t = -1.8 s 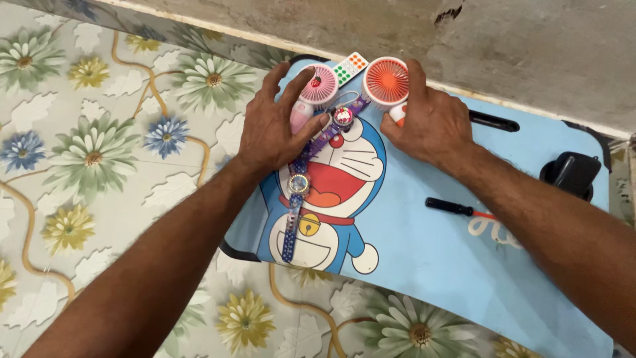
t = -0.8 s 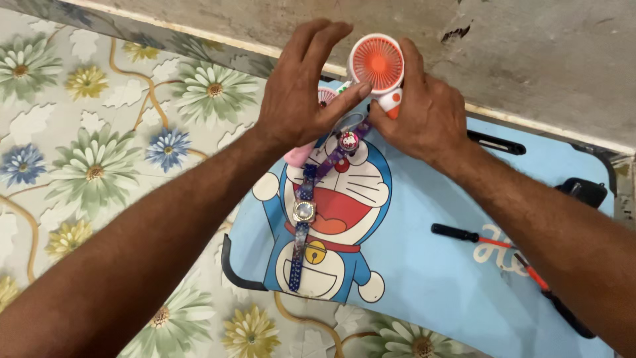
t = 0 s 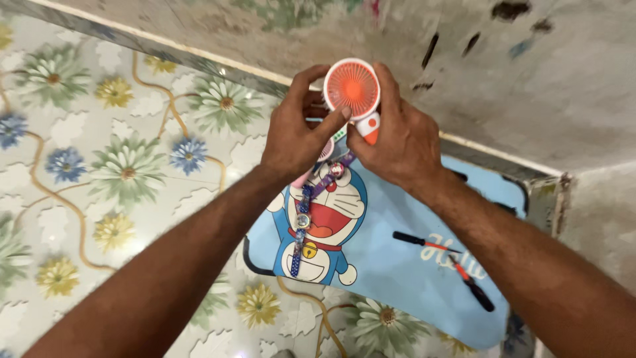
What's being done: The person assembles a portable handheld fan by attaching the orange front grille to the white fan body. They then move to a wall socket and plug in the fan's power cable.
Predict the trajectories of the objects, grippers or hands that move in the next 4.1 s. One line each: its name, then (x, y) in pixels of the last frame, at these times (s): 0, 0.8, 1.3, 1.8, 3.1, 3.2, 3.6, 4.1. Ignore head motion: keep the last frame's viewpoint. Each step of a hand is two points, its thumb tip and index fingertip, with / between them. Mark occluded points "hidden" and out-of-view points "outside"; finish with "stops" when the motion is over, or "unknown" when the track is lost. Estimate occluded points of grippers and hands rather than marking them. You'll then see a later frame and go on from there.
orange and white handheld fan: (357, 100) outside hidden hidden hidden hidden hidden hidden
left hand: (349, 113)/(326, 69) outside unknown
right hand: (353, 128)/(382, 60) outside unknown

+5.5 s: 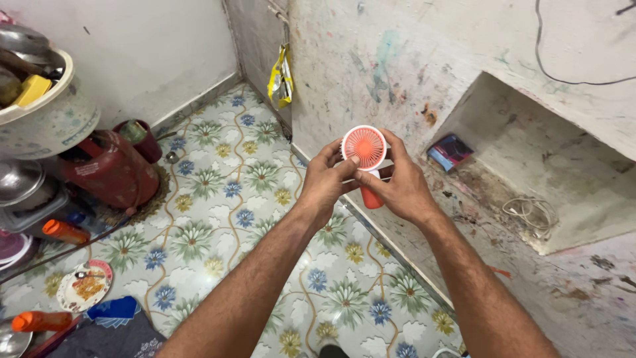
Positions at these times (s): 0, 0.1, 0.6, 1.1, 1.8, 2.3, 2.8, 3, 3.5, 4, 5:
orange and white handheld fan: (366, 162) (362, 153) (352, 108) (345, 76) (331, 24) outside outside outside outside outside outside
left hand: (355, 157)/(348, 140) (350, 149)/(344, 133) (340, 101)/(335, 89) (335, 66)/(329, 61) (322, 11)/(320, 13) outside outside outside outside outside outside
right hand: (356, 176)/(381, 129) (354, 166)/(377, 122) (345, 119)/(365, 75) (339, 84)/(356, 43) (326, 29)/outside outside outside outside outside outside outside

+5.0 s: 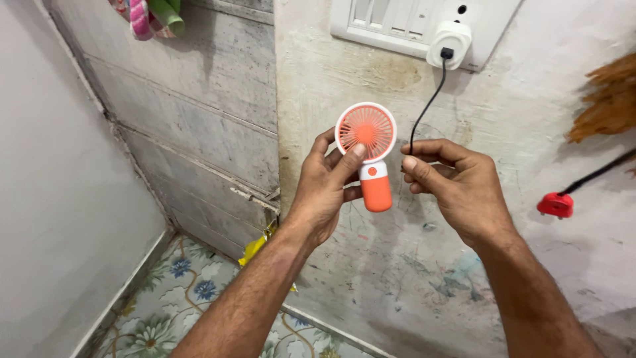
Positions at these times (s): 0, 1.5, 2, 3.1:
orange and white handheld fan: (369, 150) (371, 144) (374, 144) (381, 147)
black charging cable: (425, 108) (444, 110) (444, 110) (449, 107)
left hand: (360, 147)/(348, 130) (361, 143)/(353, 127) (377, 162)/(352, 125) (371, 156)/(360, 129)
right hand: (408, 164)/(404, 151) (412, 153)/(414, 147) (410, 153)/(412, 147) (397, 172)/(394, 161)

